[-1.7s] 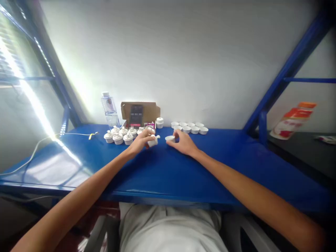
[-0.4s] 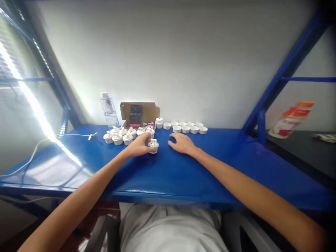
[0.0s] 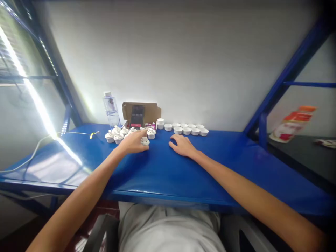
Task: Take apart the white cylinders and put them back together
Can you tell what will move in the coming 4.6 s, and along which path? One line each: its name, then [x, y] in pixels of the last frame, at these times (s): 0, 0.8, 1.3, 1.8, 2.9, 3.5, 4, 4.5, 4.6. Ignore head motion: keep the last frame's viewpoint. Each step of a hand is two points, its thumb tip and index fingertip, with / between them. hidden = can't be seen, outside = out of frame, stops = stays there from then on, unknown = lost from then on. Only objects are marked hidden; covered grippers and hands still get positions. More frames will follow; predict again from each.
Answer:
white cylinder socket body: [144, 142] hidden hidden hidden [138, 138] stops
white cylinder socket body: [161, 126] [161, 126] [162, 135] [161, 148] [157, 143] [154, 144] [154, 144] [150, 140] [149, 139]
white cylinder cap: [161, 121] [161, 121] [163, 130] [166, 145] [167, 135] [172, 138] [169, 130] stops
left hand: [147, 146]/[146, 139] [145, 141]/[142, 134] [145, 134]/[143, 133] [155, 142]/[154, 138] [159, 138]/[157, 144] [155, 149]/[153, 143] [157, 149]/[150, 144] [152, 145]/[150, 135] [150, 142]/[149, 132]
right hand: [170, 142]/[170, 139] [166, 137]/[165, 130] [161, 132]/[162, 129] [164, 139]/[167, 143] [170, 140]/[163, 133] [171, 139]/[172, 135] [170, 143]/[169, 140] [169, 144]/[166, 141] [170, 144]/[166, 142]

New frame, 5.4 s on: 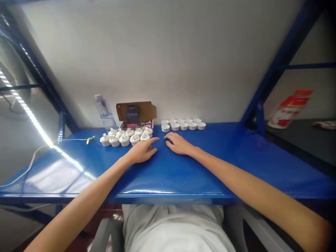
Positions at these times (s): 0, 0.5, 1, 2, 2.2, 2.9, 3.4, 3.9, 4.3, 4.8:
white cylinder socket body: [145, 138] [145, 138] [145, 138] [145, 138] [145, 138] [155, 144] [156, 145] [151, 141] stops
white cylinder cap: [165, 128] [165, 128] [165, 128] [165, 127] [167, 132] [157, 139] [160, 141] [159, 141] [159, 138] [159, 141]
left hand: [157, 150]/[160, 141] [159, 150]/[160, 143] [158, 147]/[154, 149] [145, 135]/[142, 135] [143, 136]/[142, 133] [158, 150]/[155, 138] [159, 146]/[155, 138] [155, 137]/[151, 137] stops
right hand: [167, 142]/[163, 139] [167, 142]/[163, 139] [167, 142]/[163, 139] [165, 141]/[164, 125] [165, 140]/[165, 125] [157, 145]/[153, 135] [159, 145]/[158, 136] [157, 147]/[157, 138] [158, 144]/[160, 135] [159, 149]/[160, 138]

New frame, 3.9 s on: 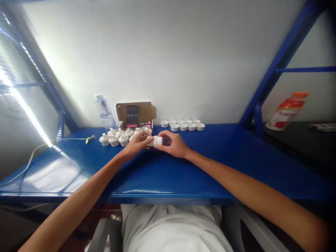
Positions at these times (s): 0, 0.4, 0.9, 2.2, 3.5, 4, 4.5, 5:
white cylinder cap: [164, 124] [164, 124] [164, 124] [164, 124] [164, 124] [164, 138] [164, 154] [165, 145]
white cylinder socket body: [151, 141] [150, 140] [151, 141] [149, 144] [161, 141] [156, 125] stops
white cylinder cap: [159, 141] [158, 138] [159, 142] [157, 143] [162, 135] [156, 120] stops
white cylinder socket body: [148, 132] [148, 132] [148, 132] [148, 132] [148, 132] [148, 132] [150, 134] [153, 137]
left hand: [155, 138]/[151, 138] [154, 138]/[150, 136] [154, 139]/[152, 136] [153, 136]/[153, 141] [159, 150]/[157, 150] [157, 151]/[156, 151] [151, 139]/[154, 132] [155, 138]/[156, 135]
right hand: [156, 147]/[157, 139] [157, 144]/[160, 135] [158, 150]/[159, 139] [159, 148]/[154, 140] [162, 138]/[162, 133] [162, 127]/[158, 120] [167, 149]/[161, 147] [170, 153]/[162, 141]

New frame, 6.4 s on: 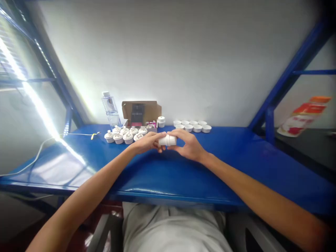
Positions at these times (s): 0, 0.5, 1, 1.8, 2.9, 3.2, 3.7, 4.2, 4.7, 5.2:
white cylinder socket body: [138, 138] [138, 138] [138, 138] [138, 138] [154, 140] [155, 140] [160, 143] [162, 139] stops
white cylinder cap: [172, 141] [175, 141] [176, 135] [174, 133] [161, 122] stops
white cylinder socket body: [164, 141] [167, 139] [169, 134] [169, 135] [161, 128] stops
white cylinder cap: [180, 127] [180, 127] [180, 127] hidden [171, 140] [172, 142] [170, 131] [168, 137] stops
left hand: [166, 135]/[169, 143] [171, 147]/[170, 134] [172, 141]/[171, 124] [174, 141]/[170, 132] [159, 146]/[161, 136] [159, 148]/[161, 137] [164, 152]/[163, 137] [164, 143]/[162, 134] [162, 133]/[164, 137] [163, 136]/[163, 136]
right hand: [168, 147]/[167, 136] [176, 130]/[174, 145] [177, 129]/[177, 141] [176, 128]/[174, 134] [172, 139]/[168, 133] [175, 140]/[171, 138] [168, 138]/[168, 128] [167, 143]/[167, 133] [168, 145]/[164, 137] [166, 145]/[165, 136]

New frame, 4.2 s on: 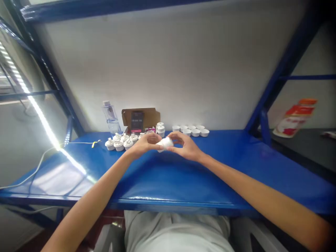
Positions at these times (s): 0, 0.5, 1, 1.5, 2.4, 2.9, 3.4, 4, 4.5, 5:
white cylinder socket body: [162, 146] [160, 144] [160, 144] [163, 143] [168, 132] stops
white cylinder cap: [168, 143] [168, 144] [168, 144] [170, 144] [168, 127] stops
white cylinder socket body: [142, 137] [142, 137] [142, 137] [142, 137] [142, 137] [143, 140] [152, 144] [163, 146] stops
white cylinder cap: [176, 128] [176, 128] [176, 128] [176, 128] [173, 134] [172, 136] [170, 149] [168, 141] [169, 143] [170, 145]
left hand: [164, 149]/[162, 140] [162, 139]/[164, 143] [163, 142]/[163, 142] [167, 144]/[165, 138] [162, 148]/[161, 146] [144, 141]/[144, 135] [156, 146]/[156, 139] [167, 152]/[166, 143] [165, 141]/[166, 147] [168, 146]/[168, 145]
right hand: [167, 149]/[167, 139] [168, 151]/[164, 143] [166, 151]/[165, 142] [169, 139]/[168, 142] [169, 128]/[169, 126] [171, 138]/[166, 130] [174, 144]/[169, 143] [169, 145]/[167, 136] [170, 151]/[170, 140] [169, 144]/[171, 143]

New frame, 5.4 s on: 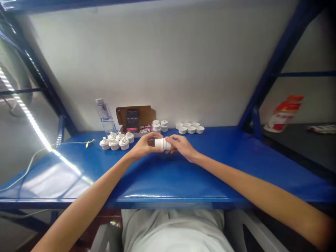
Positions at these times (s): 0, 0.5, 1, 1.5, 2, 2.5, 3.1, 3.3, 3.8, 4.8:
white cylinder socket body: [159, 143] [158, 143] [162, 138] [160, 143] [170, 138] [165, 132] [165, 132] [165, 132] [165, 132] hidden
white cylinder cap: [166, 143] [166, 144] [169, 141] [167, 144] [170, 132] [164, 126] stops
white cylinder socket body: [124, 143] [124, 143] [124, 143] [124, 143] [124, 143] [134, 145] [149, 148] [149, 147] [152, 145] [153, 141]
white cylinder cap: [183, 130] [183, 130] [183, 130] [183, 130] hidden hidden [165, 144] [168, 140] [163, 149] [159, 140]
left hand: [164, 149]/[162, 140] [164, 149]/[161, 140] [164, 140]/[164, 134] [162, 141]/[162, 138] [151, 140]/[150, 138] [137, 139]/[135, 134] [148, 147]/[155, 140] [150, 146]/[153, 141] [155, 152]/[153, 144] [154, 135]/[156, 141]
right hand: [165, 139]/[166, 142] [165, 141]/[165, 141] [168, 136]/[167, 138] [166, 139]/[167, 140] [168, 134]/[172, 132] [171, 132]/[165, 126] [165, 142]/[163, 140] [167, 139]/[166, 137] [168, 147]/[160, 139] [160, 145]/[158, 136]

